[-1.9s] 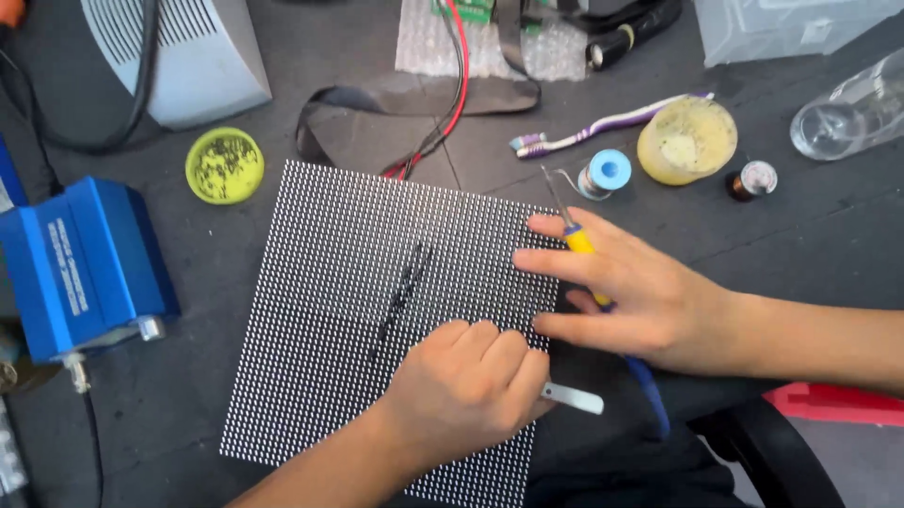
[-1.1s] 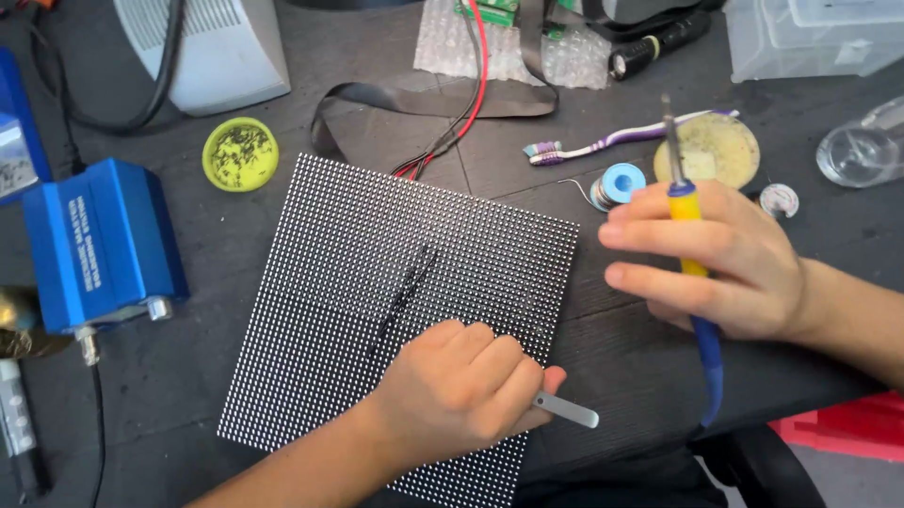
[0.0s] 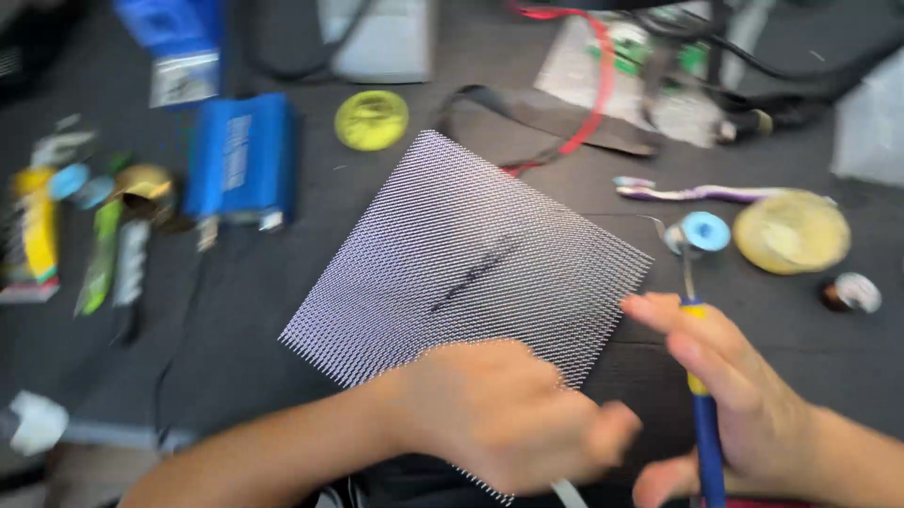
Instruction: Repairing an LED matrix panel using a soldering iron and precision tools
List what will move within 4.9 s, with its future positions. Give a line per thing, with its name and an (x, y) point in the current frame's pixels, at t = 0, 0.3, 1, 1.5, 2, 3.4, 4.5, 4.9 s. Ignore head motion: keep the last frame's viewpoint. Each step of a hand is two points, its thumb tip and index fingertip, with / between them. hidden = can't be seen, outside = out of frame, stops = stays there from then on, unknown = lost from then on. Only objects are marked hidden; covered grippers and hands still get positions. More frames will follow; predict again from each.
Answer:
blue and yellow soldering iron: (699, 378) (593, 444) outside (79, 49) (144, 43) stops
silver curved tweezers: (566, 492) (346, 403) outside (48, 69) (81, 106) (290, 257) stops
black tweezers: (476, 272) (476, 272) (476, 272) (476, 272) (476, 272) (470, 287) (585, 263) (580, 270)
square LED matrix panel: (469, 294) (469, 294) (469, 294) (469, 294) (469, 294) (474, 331) (449, 319) (449, 319)
left hand: (628, 469)/(623, 417) outside outside (22, 87)/outside (16, 135)/(18, 120) (476, 326)/(464, 300) (656, 245)/(650, 208) (643, 253)/(627, 225)
right hand: (649, 479)/(674, 344) (573, 505)/(540, 404) outside/(475, 478) (520, 449)/(500, 425) outside/(447, 486) outside/(550, 488) (580, 413)/(533, 392) (576, 402)/(529, 385)

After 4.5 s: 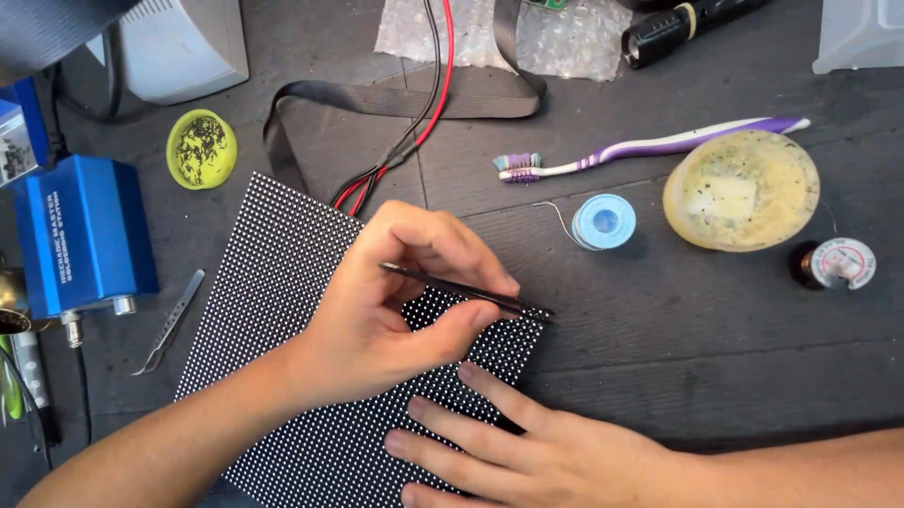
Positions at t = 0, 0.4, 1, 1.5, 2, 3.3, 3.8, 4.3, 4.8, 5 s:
black tweezers: (466, 291) (466, 295) (474, 289) (514, 314) hidden hidden (492, 266) (491, 269) (499, 274) (511, 296)
left hand: (488, 311)/(462, 263) (489, 310)/(444, 285) (488, 314)/(468, 276) (500, 336)/(475, 327) (536, 414)/(522, 414) (572, 424)/(635, 402) (504, 315)/(470, 269) (497, 312)/(464, 275) (503, 317)/(471, 288) (506, 341)/(496, 321)
right hand: (475, 490)/(399, 491) (470, 477)/(391, 485) (475, 479)/(395, 491) outside outside outside outside outside outside outside

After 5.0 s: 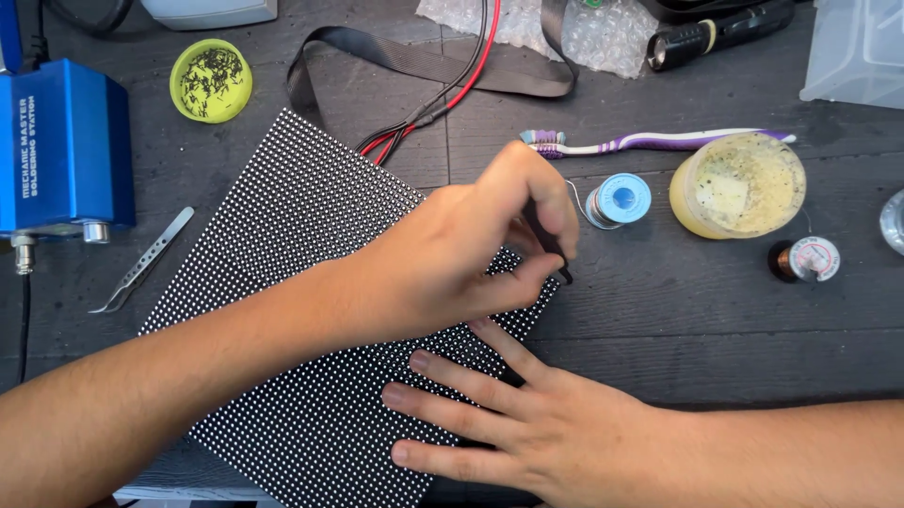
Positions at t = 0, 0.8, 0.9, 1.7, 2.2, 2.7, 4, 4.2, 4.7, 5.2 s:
black tweezers: (542, 234) hidden hidden (516, 190) (502, 172) (497, 169) (486, 246) (493, 262) (489, 248) (485, 247)
left hand: (550, 260)/(554, 230) (606, 322)/(680, 318) (621, 328)/(699, 322) (562, 222)/(526, 122) (531, 202)/(498, 153) (521, 192)/(522, 161) (489, 265)/(500, 252) (492, 274)/(508, 263) (489, 265)/(503, 259) (483, 265)/(496, 259)
right hand: (504, 483)/(396, 454) outside/(398, 481) outside/(399, 484) outside/(391, 460) (454, 457)/(386, 442) (454, 449)/(381, 440) stops

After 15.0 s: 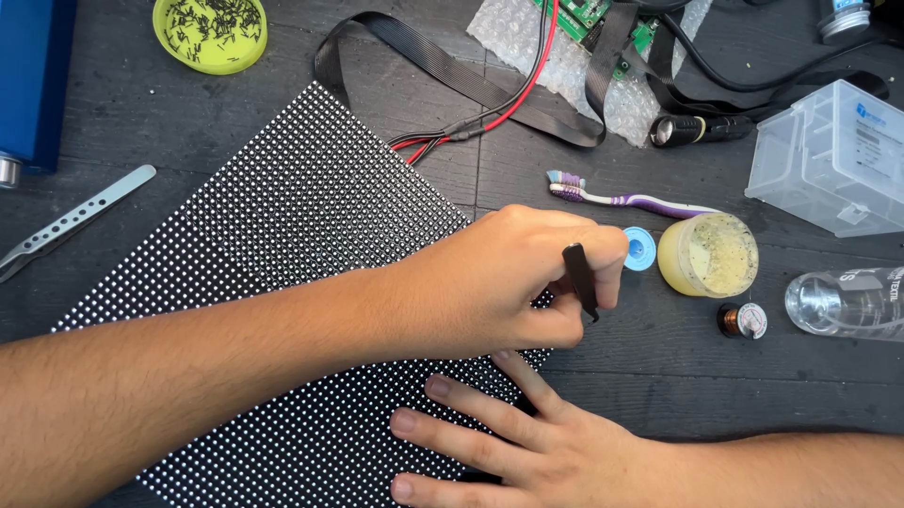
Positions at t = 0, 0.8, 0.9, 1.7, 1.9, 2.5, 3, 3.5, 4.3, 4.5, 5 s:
left hand: (566, 307)/(593, 305) (566, 307)/(594, 307) (566, 307)/(594, 307) (568, 305)/(593, 303) (567, 306)/(592, 303) (569, 307)/(598, 307) (569, 308)/(597, 308) (570, 305)/(594, 303) (569, 304)/(595, 298) (565, 303)/(592, 296) (590, 293)/(623, 292)
right hand: (461, 485)/(399, 486) (461, 488)/(398, 487) (462, 488)/(399, 486) (461, 485)/(399, 486) (463, 487)/(398, 488) (463, 486)/(398, 488) (464, 485)/(399, 487) (464, 487)/(400, 485) (463, 485)/(399, 485) (461, 484)/(397, 485) (483, 492)/(421, 474)

